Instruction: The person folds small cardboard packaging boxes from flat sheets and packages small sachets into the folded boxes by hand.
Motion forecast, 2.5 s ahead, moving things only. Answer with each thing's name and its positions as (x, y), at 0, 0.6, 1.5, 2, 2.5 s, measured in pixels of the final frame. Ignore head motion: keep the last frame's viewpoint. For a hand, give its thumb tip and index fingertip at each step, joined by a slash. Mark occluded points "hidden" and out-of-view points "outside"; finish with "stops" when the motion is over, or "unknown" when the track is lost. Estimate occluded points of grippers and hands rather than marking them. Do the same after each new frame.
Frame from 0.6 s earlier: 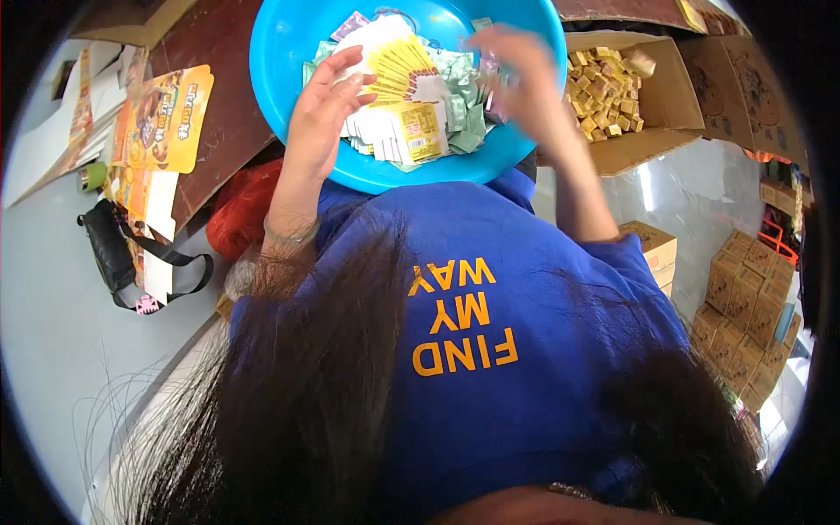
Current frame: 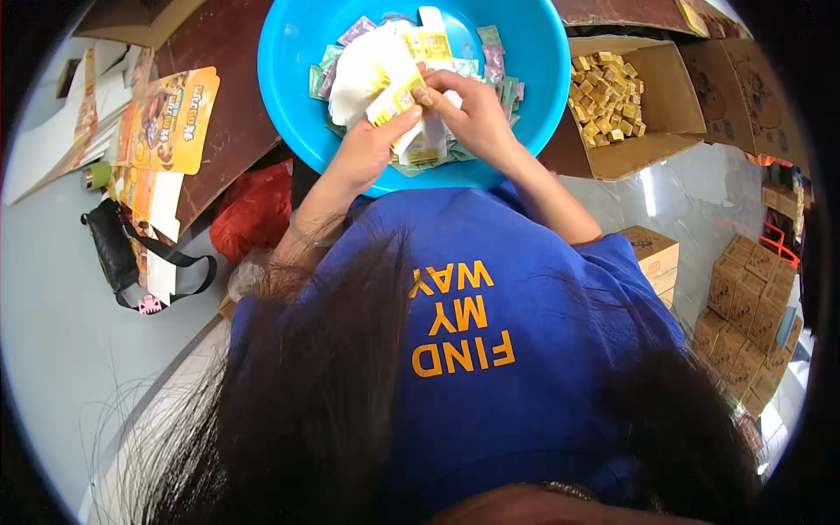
small yellow and white cardboard box: (396, 100) (427, 111) (412, 106) (409, 105) (408, 91)
left hand: (422, 111)/(417, 76) (460, 131)/(427, 58) (406, 112)/(420, 81) (411, 107)/(419, 79) (398, 104)/(392, 71)
right hand: (421, 98)/(420, 101) (433, 98)/(422, 92) (430, 109)/(415, 85) (430, 119)/(413, 99) (415, 113)/(403, 67)

